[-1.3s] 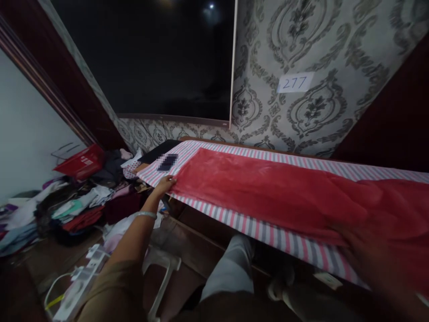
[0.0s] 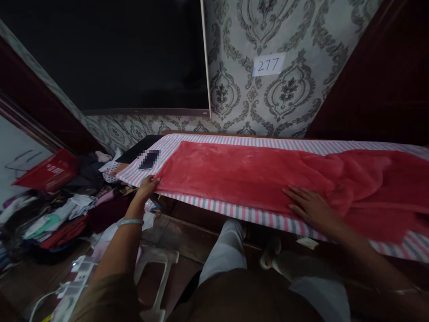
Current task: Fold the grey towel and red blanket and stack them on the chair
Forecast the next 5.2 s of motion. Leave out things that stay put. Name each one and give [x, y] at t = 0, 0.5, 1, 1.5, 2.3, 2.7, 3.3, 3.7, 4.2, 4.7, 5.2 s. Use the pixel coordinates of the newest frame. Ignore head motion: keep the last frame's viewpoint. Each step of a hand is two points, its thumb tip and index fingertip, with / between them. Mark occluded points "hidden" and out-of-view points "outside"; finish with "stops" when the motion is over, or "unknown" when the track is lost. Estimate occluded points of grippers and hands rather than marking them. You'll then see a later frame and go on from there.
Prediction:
red fleece blanket: [292, 175] [289, 178] [289, 175] [282, 174] [275, 179] [269, 182] [267, 178] [268, 172] [273, 176] [283, 173] [260, 168]
left hand: [162, 179]/[158, 179] [160, 180]/[154, 185] [156, 182]/[152, 184] [193, 179]/[191, 168] [177, 147]/[173, 153] [180, 151]/[176, 151] [174, 148]/[170, 148] [168, 155]/[165, 150] [158, 176]/[153, 166] [154, 176]/[152, 172] [231, 166]/[230, 154]

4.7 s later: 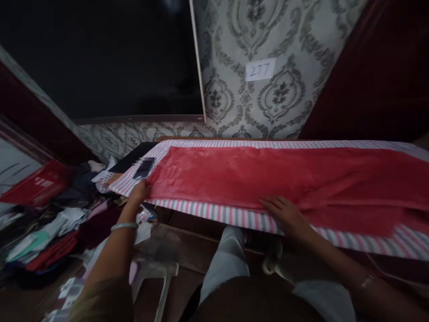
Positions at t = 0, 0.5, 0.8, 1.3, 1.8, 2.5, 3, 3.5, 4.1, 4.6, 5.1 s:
red fleece blanket: [282, 177] [259, 173] [257, 174] [260, 173] [266, 172] [273, 174] [270, 174] [275, 178] [274, 175] [278, 176] [280, 179]
left hand: [149, 186]/[146, 182] [228, 172]/[227, 159] [236, 179]/[236, 168] [235, 179]/[235, 167] [236, 178]/[235, 167] [236, 179]/[235, 167] [238, 179]/[236, 167] [265, 207]/[268, 197] [258, 204]/[259, 205] [260, 205]/[261, 203] [228, 201]/[237, 188]
right hand: [273, 209]/[258, 201] [269, 204]/[257, 195] [268, 204]/[258, 194] [270, 205]/[260, 194] [309, 199]/[298, 191] [397, 214]/[379, 204] [368, 228]/[362, 205] [344, 217]/[330, 207] [348, 223]/[336, 216] [350, 224]/[338, 217] [345, 220]/[329, 206]

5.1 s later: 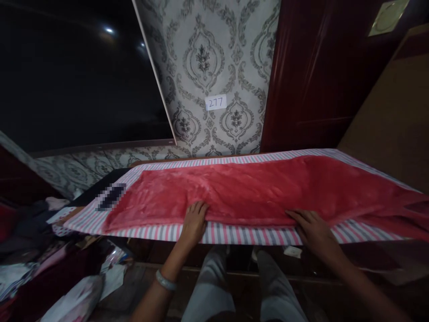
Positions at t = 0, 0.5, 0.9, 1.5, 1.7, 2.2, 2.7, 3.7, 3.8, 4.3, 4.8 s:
left hand: [200, 220]/[208, 206] [178, 219]/[186, 204] [176, 219]/[182, 209] [182, 217]/[189, 215] [183, 218]/[191, 216] [183, 224]/[189, 225] [188, 222]/[191, 222] [219, 217]/[217, 195] [219, 217]/[218, 196] [221, 219]/[219, 198] [221, 216]/[221, 200]
right hand: [298, 222]/[284, 211] [290, 221]/[276, 209] [257, 217]/[242, 207] [248, 216]/[229, 209] [247, 215]/[229, 208] [244, 220]/[232, 218] [242, 225]/[233, 218] [245, 165]/[246, 165] [246, 166]/[248, 167] [249, 165]/[250, 167] [227, 180]/[225, 172]

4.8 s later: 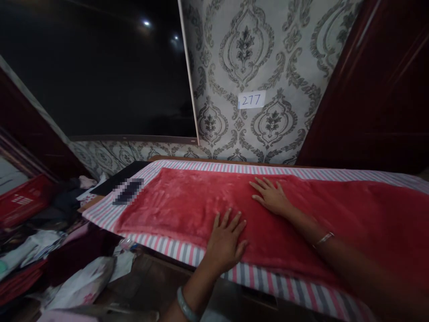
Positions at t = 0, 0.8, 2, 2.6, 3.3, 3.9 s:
red fleece blanket: [278, 219] [278, 215] [268, 212] [278, 224] [268, 218] [271, 223]
left hand: [246, 241]/[246, 220] [224, 233]/[227, 222] [123, 218]/[123, 227] [127, 217]/[124, 219] [121, 217]/[120, 217] [120, 220]/[118, 224]
right hand: [253, 193]/[250, 182] [254, 217]/[250, 203] unknown

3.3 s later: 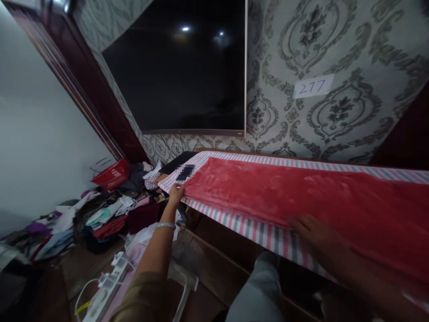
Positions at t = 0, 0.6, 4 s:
red fleece blanket: [328, 206] [331, 211] [315, 189]
left hand: [184, 187]/[183, 188] [184, 189]/[182, 191] [394, 217]/[397, 202]
right hand: [305, 231]/[286, 221] [301, 240]/[280, 228] unknown

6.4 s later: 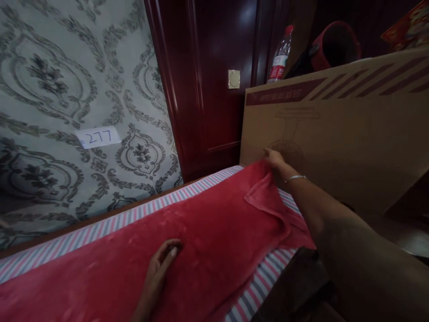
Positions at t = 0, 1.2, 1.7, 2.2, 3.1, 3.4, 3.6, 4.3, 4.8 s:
red fleece blanket: [144, 264] [133, 284] [136, 275] [148, 265] [149, 272] [150, 273] [151, 273] [155, 246] [163, 238]
left hand: [176, 249]/[178, 245] [171, 245]/[176, 237] [171, 245]/[175, 238] [202, 210]/[196, 206] [251, 208]/[251, 210] [254, 210]/[251, 214] [258, 214]/[249, 212] [247, 219]/[245, 220] [280, 219]/[273, 220]

